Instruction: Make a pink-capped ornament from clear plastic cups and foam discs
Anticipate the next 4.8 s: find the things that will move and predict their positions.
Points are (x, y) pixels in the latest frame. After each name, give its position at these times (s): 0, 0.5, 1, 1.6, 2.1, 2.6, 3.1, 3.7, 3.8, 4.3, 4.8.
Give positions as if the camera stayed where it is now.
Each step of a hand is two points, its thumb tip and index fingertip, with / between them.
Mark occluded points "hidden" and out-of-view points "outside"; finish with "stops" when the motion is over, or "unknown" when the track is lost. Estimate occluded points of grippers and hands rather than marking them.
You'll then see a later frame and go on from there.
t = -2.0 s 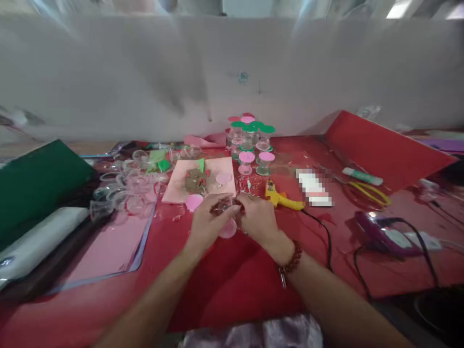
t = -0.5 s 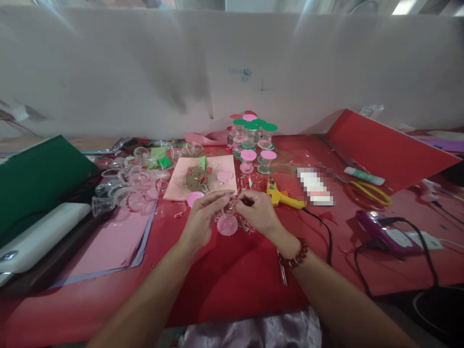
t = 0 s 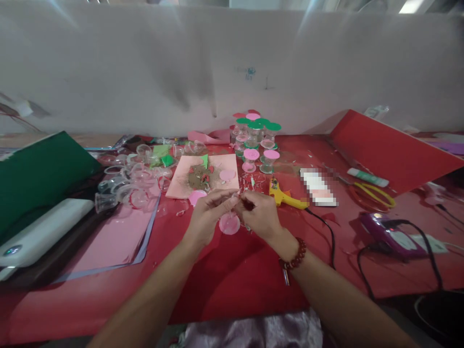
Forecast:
left hand: (237, 200)/(237, 192) (236, 198)/(236, 193) (240, 200)/(238, 194) (233, 196)/(234, 189) (236, 199)/(236, 191) (239, 201)/(236, 194) (235, 197)/(233, 194) (228, 194)/(228, 192) (229, 194)/(229, 192) (232, 197)/(232, 193) (233, 199)/(232, 196)
right hand: (236, 202)/(240, 210) (240, 200)/(233, 204) (238, 204)/(236, 207) (239, 199)/(233, 194) (241, 201)/(236, 206) (241, 201)/(238, 202) (248, 193)/(244, 197) (245, 192)/(238, 190) (240, 195)/(235, 195) (239, 197)/(235, 203) (242, 198)/(242, 208)

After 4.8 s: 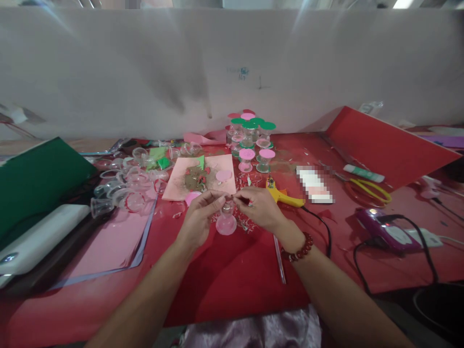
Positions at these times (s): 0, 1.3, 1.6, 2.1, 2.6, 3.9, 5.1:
clear plastic cup: (227, 205) (226, 203) (225, 202) (225, 202) (226, 201) (226, 200) (210, 193)
left hand: (227, 200)/(227, 197) (226, 199)/(224, 193) (232, 203)/(227, 195) (228, 201)/(225, 193) (229, 202)/(227, 195) (229, 202)/(226, 192) (218, 192)/(214, 185)
right hand: (237, 199)/(237, 208) (233, 197)/(229, 202) (236, 199)/(231, 203) (233, 198)/(230, 199) (236, 198)/(232, 201) (234, 194)/(231, 196) (241, 192)/(241, 197)

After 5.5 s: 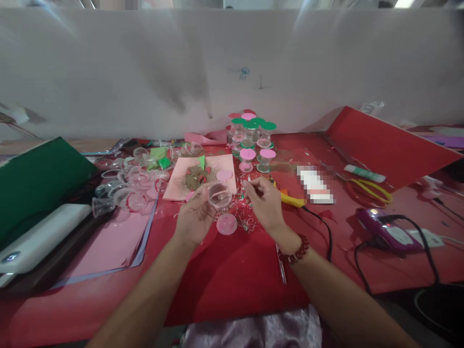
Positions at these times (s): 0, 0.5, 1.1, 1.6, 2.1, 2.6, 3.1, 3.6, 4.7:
clear plastic cup: (220, 197) (220, 198) (227, 203) (228, 203) (228, 203) (229, 203) (229, 202) (228, 204) (221, 200)
left hand: (208, 189)/(215, 185) (213, 190)/(216, 186) (225, 196)/(226, 196) (225, 198)/(225, 195) (225, 197)/(226, 194) (227, 200)/(225, 194) (229, 205)/(229, 196) (231, 208)/(229, 199) (215, 190)/(217, 191)
right hand: (245, 183)/(248, 191) (240, 186)/(239, 195) (235, 195)/(230, 199) (236, 195)/(232, 198) (237, 196)/(232, 199) (236, 194)/(235, 197) (239, 194)/(236, 198) (241, 195)/(238, 200) (243, 187)/(242, 187)

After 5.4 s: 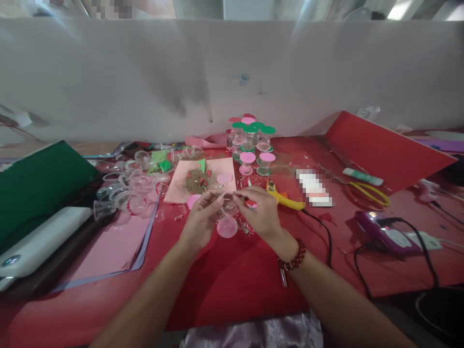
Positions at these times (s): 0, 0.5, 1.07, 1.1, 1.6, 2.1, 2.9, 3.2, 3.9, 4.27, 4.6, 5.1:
left hand: (224, 198)/(222, 194) (229, 201)/(227, 197) (227, 204)/(224, 191) (227, 204)/(224, 191) (223, 198)/(226, 191) (214, 189)/(225, 191) (216, 192)/(226, 190) stops
right hand: (236, 197)/(231, 195) (241, 198)/(238, 200) (233, 201)/(233, 196) (233, 201)/(233, 197) (244, 192)/(239, 191) (231, 205)/(226, 203) (232, 203)/(231, 208) (232, 205)/(231, 211) stops

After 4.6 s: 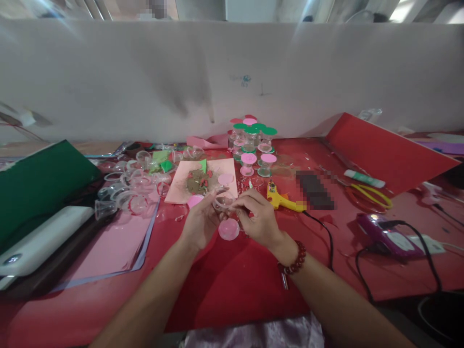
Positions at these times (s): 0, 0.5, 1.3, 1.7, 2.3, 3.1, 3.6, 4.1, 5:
left hand: (217, 192)/(226, 190) (218, 193)/(228, 192) (219, 194)/(227, 196) (216, 194)/(226, 194) (217, 193)/(226, 192) (224, 199)/(223, 186) (225, 202)/(223, 185) (227, 205)/(225, 186) (219, 194)/(220, 186)
right hand: (236, 206)/(232, 212) (235, 207)/(232, 213) (230, 210)/(227, 213) (234, 207)/(229, 212) (237, 206)/(231, 210) (242, 195)/(243, 205) (239, 197)/(239, 201) (236, 200)/(237, 204) (233, 202)/(226, 201)

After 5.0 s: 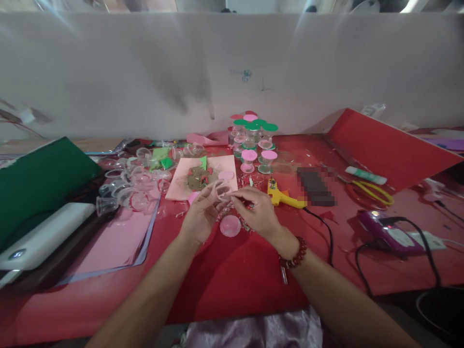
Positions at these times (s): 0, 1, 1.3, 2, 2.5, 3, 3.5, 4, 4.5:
right hand: (233, 199)/(226, 198) (234, 203)/(228, 205) (231, 205)/(226, 206) (234, 204)/(229, 210) (233, 205)/(225, 206) (233, 204)/(226, 206) (231, 208)/(224, 207) (233, 206)/(225, 208) (236, 198)/(234, 201)

